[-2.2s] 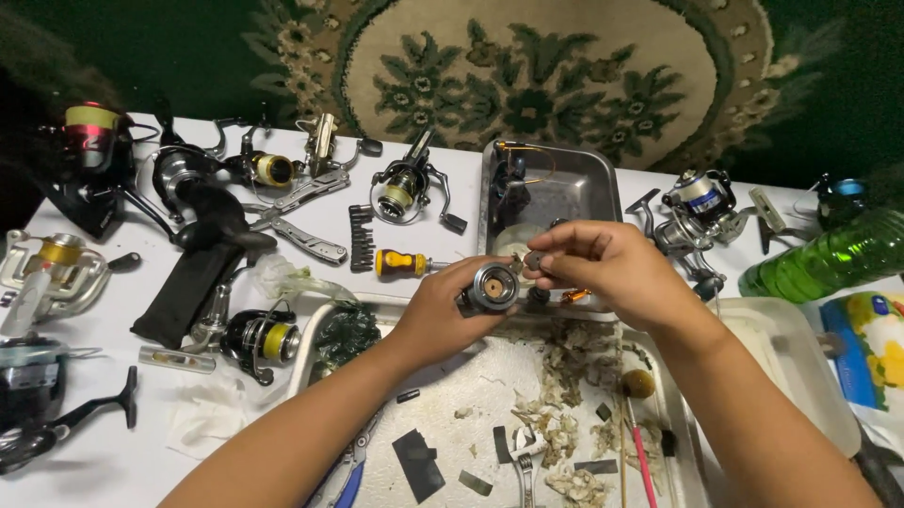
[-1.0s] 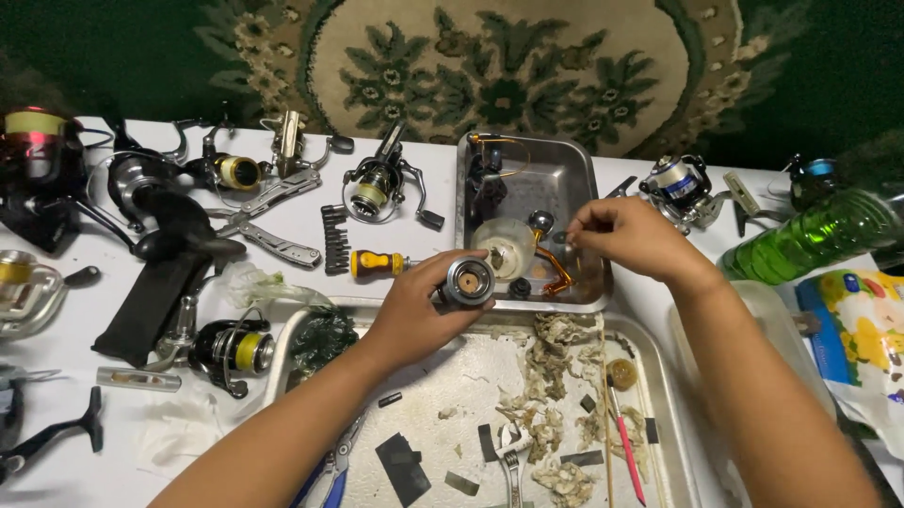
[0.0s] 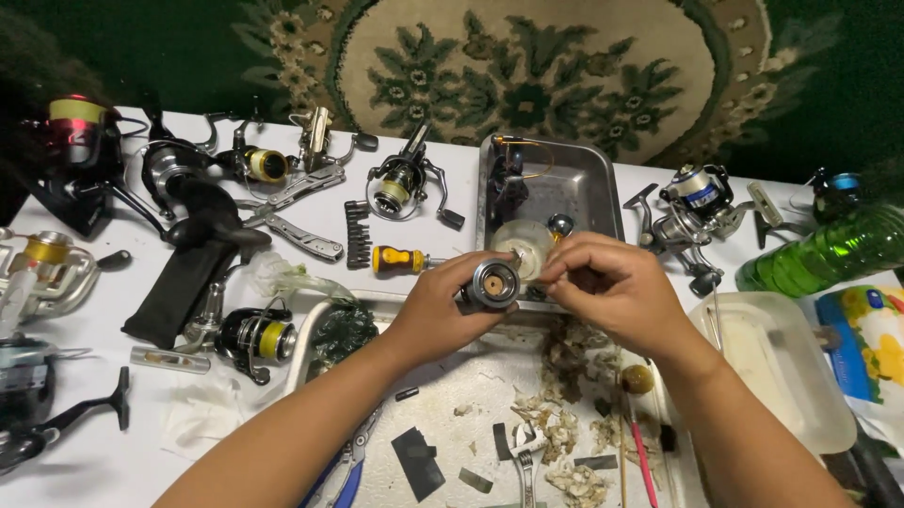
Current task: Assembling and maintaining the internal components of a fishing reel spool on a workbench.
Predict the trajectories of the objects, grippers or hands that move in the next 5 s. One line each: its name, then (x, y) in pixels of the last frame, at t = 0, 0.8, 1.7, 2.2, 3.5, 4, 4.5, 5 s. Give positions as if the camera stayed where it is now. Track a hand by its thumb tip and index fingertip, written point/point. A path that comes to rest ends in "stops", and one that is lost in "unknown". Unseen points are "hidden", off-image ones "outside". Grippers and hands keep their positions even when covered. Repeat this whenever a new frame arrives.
eared metal drag washer: (538, 279) (527, 279) (498, 286) (496, 290) (492, 281) (493, 281) (494, 281) hidden
brown drag washer: hidden hidden hidden hidden hidden hidden (562, 256) (498, 283)
right hand: (543, 286)/(543, 275) (540, 277)/(530, 275) (517, 297)/(502, 292) (518, 281)/(506, 274) (560, 279)/(561, 264) (559, 284)/(564, 268) (560, 266)/(566, 266) (504, 276)/(510, 280)

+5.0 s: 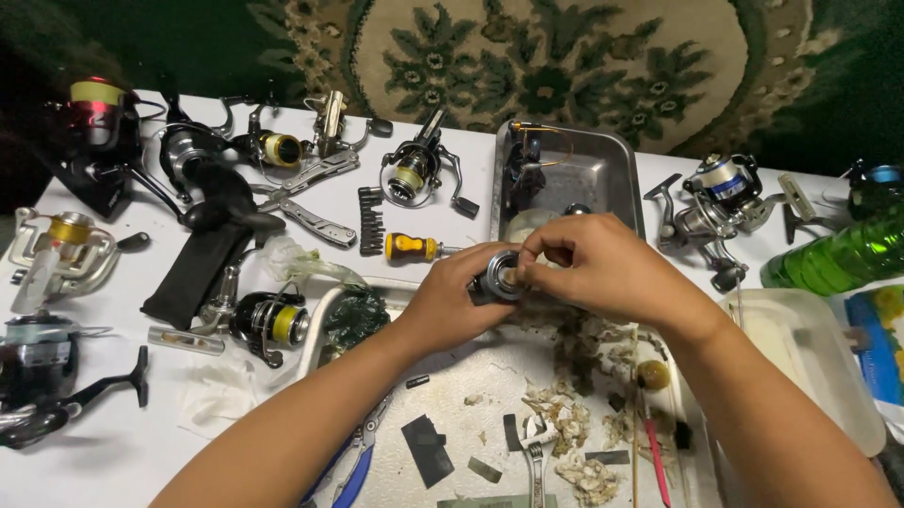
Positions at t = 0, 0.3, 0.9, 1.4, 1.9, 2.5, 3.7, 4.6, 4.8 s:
silver and black reel spool: (499, 278) (498, 278) (503, 278) (503, 278) (501, 277) (500, 275) (484, 253) (487, 257) (491, 264)
round metal drag washer: hidden hidden hidden (548, 253) (511, 275) (506, 274) (484, 251) (490, 253) (495, 259)
left hand: (517, 306)/(525, 251) (514, 307)/(523, 251) (522, 303)/(527, 250) (522, 306)/(527, 255) (517, 306)/(524, 253) (520, 303)/(525, 251) (508, 279)/(502, 232) (515, 288)/(509, 232) (519, 294)/(515, 238)
right hand: (518, 268)/(524, 272) (525, 270)/(521, 269) (580, 247)/(550, 247) (547, 266)/(542, 239) (524, 271)/(509, 254) (535, 284)/(520, 279) (631, 263)/(614, 251) (560, 272)/(584, 268) (586, 246)/(584, 229)

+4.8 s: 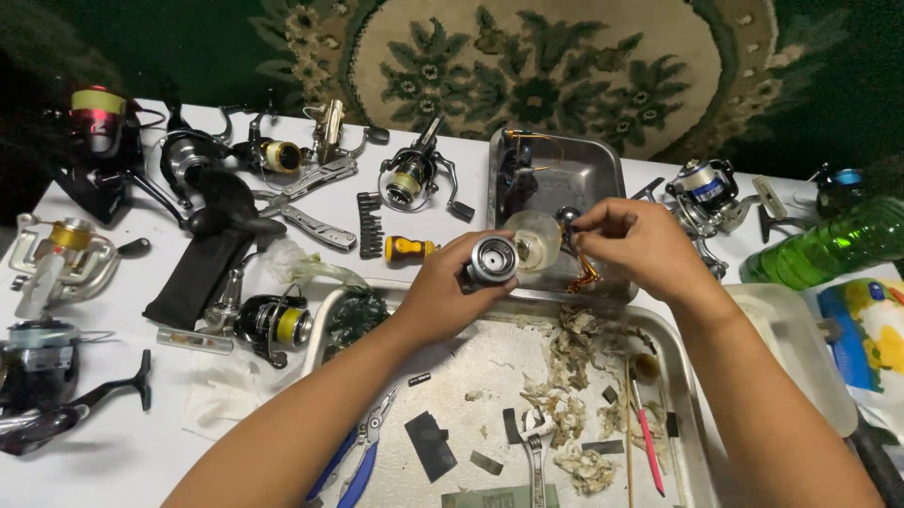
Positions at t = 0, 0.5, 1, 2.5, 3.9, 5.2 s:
silver and black reel spool: (490, 262) (494, 272) (491, 267) (573, 185) hidden (579, 182)
blue and black reel body: (516, 175) (516, 175) (516, 175) (516, 175) (523, 150) (528, 342)
thin wire retaining clip: (572, 234) (507, 261) (500, 264) hidden hidden hidden
left hand: (518, 291)/(513, 238) (518, 301)/(517, 256) (511, 297)/(512, 250) (453, 226)/(404, 162) (452, 226)/(423, 165) (557, 397)/(564, 320)
right hand: (580, 245)/(577, 229) (510, 267)/(508, 241) (516, 269)/(507, 242) (579, 167)/(581, 140) (512, 192)/(529, 121) (594, 382)/(599, 325)

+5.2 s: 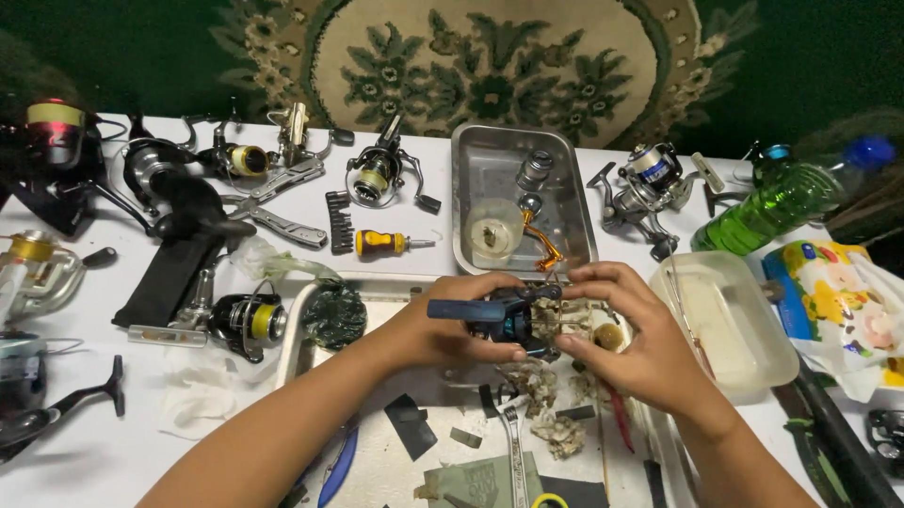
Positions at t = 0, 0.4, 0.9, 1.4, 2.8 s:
blue and black reel body: (497, 316) (501, 319) (503, 326) (491, 313) (458, 156)
left hand: (524, 360)/(528, 290) (521, 355)/(525, 288) (526, 360)/(528, 291) (512, 350)/(521, 289) (491, 183)/(475, 164)
right hand: (559, 345)/(560, 292) (544, 339)/(551, 311) (547, 333)/(556, 320) (559, 323)/(566, 311) (593, 383)/(587, 368)

